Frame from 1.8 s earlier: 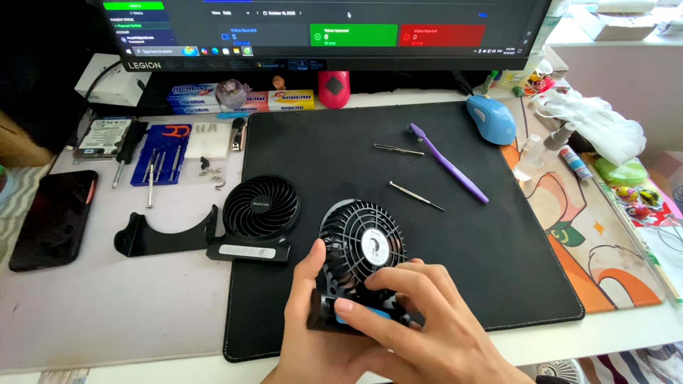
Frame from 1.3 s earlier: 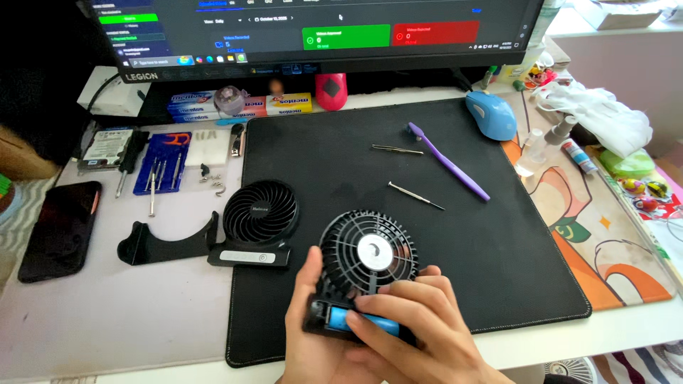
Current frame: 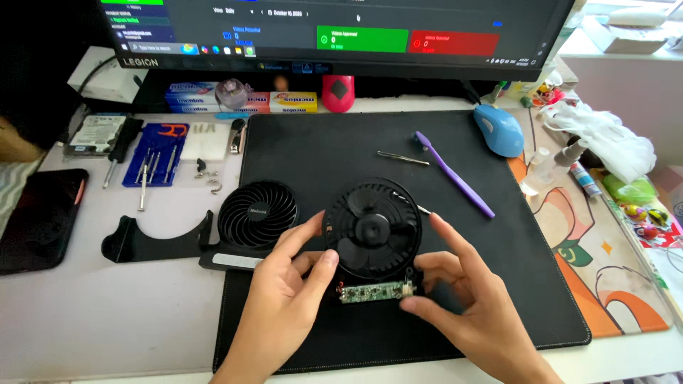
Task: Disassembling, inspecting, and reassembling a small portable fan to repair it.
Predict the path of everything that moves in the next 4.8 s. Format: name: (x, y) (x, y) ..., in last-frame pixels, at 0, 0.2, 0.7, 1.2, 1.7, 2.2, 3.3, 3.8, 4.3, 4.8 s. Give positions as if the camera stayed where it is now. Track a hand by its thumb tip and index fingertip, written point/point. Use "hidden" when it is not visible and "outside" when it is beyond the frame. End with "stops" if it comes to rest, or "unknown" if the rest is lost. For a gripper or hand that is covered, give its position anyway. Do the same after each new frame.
right hand: (407, 305)/(434, 218) (402, 310)/(421, 225) (409, 295)/(424, 244) (409, 295)/(423, 247) (409, 296)/(425, 252) (408, 296)/(426, 256) (409, 296)/(427, 253) (407, 296)/(424, 246) (406, 294)/(424, 221) (407, 295)/(424, 221)

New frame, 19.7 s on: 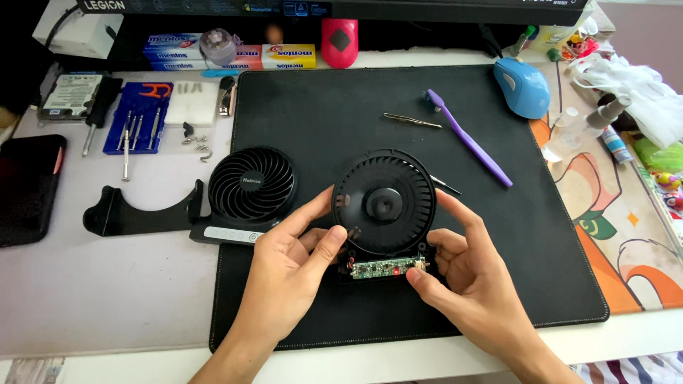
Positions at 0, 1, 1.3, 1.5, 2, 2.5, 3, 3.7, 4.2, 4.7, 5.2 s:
black portable fan body: (384, 217) (384, 216) (386, 215) (394, 222) (391, 226) (384, 225) (391, 218) (398, 218) (390, 214) (384, 211) (379, 218)
left hand: (343, 233)/(337, 187) (342, 232)/(339, 187) (345, 235)/(338, 187) (361, 251)/(347, 197) (360, 253)/(344, 201) (351, 241)/(336, 195) (347, 233)/(341, 192) (345, 242)/(337, 189) (344, 232)/(339, 187) (330, 233)/(335, 190) (329, 246)/(318, 185)
right hand: (411, 272)/(432, 193) (412, 272)/(432, 193) (413, 270)/(433, 192) (424, 269)/(435, 189) (424, 271)/(427, 191) (423, 275)/(424, 199) (423, 273)/(447, 188) (419, 281)/(463, 199) (417, 276)/(444, 191) (399, 275)/(431, 198) (399, 281)/(421, 217)

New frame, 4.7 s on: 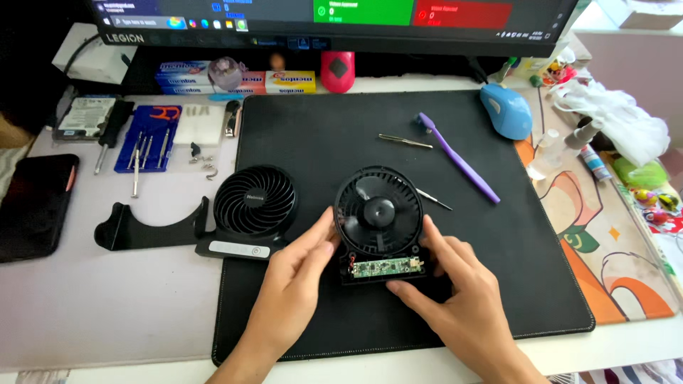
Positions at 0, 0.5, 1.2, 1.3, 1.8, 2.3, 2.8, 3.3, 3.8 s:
black portable fan body: (380, 225) (376, 232) (375, 228) (374, 229) (374, 222) (374, 226) (371, 225) (373, 244) (376, 252)
left hand: (330, 245)/(335, 206) (329, 258)/(319, 201) (349, 286)/(328, 214) (345, 285)/(321, 214) (349, 272)/(348, 248) (351, 279)/(347, 255) (344, 273)/(340, 253) (340, 301)/(338, 278) (280, 292)/(277, 263)
right hand: (394, 286)/(423, 213) (395, 292)/(415, 230) (409, 285)/(420, 264) (405, 288)/(418, 265) (403, 272)/(412, 256) (402, 273)/(405, 259) (402, 277)/(408, 262) (403, 298)/(413, 278) (437, 294)/(437, 264)

